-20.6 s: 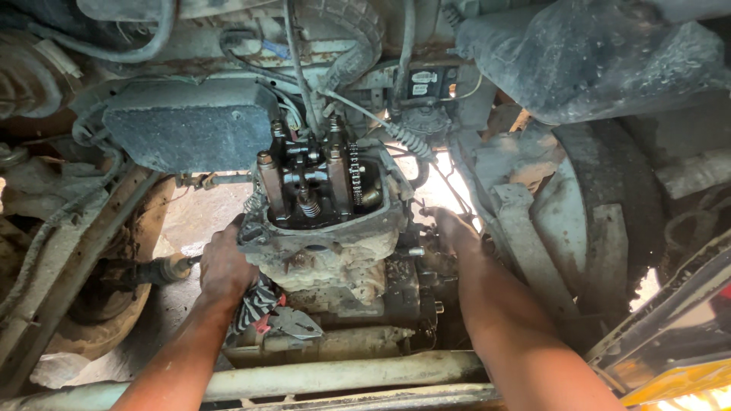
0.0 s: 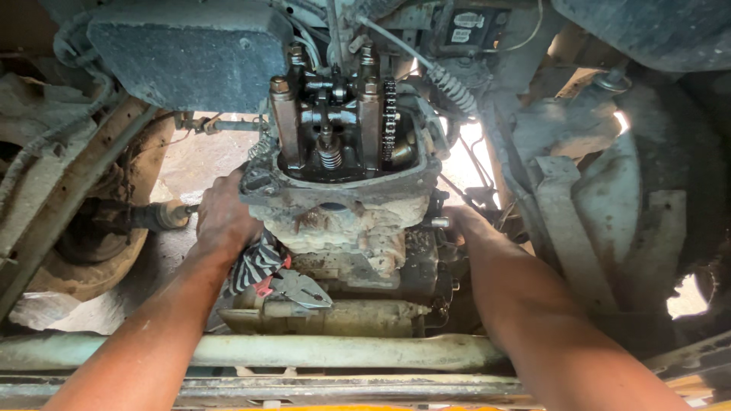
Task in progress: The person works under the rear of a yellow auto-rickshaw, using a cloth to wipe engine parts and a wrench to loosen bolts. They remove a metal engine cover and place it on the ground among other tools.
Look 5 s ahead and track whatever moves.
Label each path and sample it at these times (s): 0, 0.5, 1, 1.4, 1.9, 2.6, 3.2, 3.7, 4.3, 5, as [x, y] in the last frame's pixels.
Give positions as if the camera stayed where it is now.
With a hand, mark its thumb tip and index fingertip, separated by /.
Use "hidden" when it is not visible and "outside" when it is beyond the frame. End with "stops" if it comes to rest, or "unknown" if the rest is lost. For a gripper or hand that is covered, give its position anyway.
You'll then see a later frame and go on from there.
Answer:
black and white striped cloth: [255, 265] [257, 266] [254, 264] [266, 326] outside outside outside outside outside outside
small metal socket wrench: hidden hidden hidden [574, 263] outside [442, 404] [437, 393] [440, 399] hidden hidden
left hand: [254, 228]/[237, 176] [260, 228]/[239, 176] [233, 206]/[220, 171] [244, 279]/[199, 245] outside outside outside outside outside/[397, 407] outside/[408, 394]

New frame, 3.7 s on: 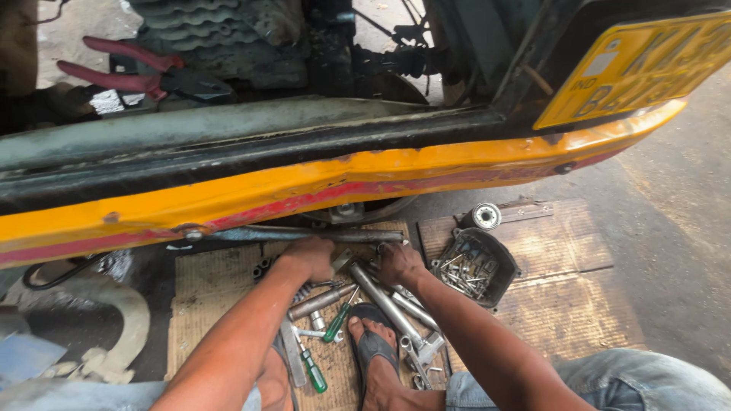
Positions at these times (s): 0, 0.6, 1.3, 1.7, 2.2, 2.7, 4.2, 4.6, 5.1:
black and white striped cloth: [299, 290] [317, 288] [322, 280] [315, 290] [251, 290] [120, 196] [170, 199] [170, 202] [171, 207]
small metal socket wrench: [383, 249] hidden hidden hidden [359, 152] hidden hidden hidden hidden
left hand: [322, 271]/[324, 260] [339, 262]/[341, 251] [349, 252]/[349, 237] [342, 299]/[339, 275] [323, 215]/[307, 198] [119, 30]/[103, 30] [163, 62]/[140, 36] [162, 62]/[135, 31] [163, 61]/[135, 28]
right hand: [383, 266]/[385, 258] [379, 257]/[384, 256] [463, 228]/[451, 224] [394, 288]/[387, 278] [336, 212]/[344, 193] outside/[424, 21] [343, 58]/[339, 64] stops

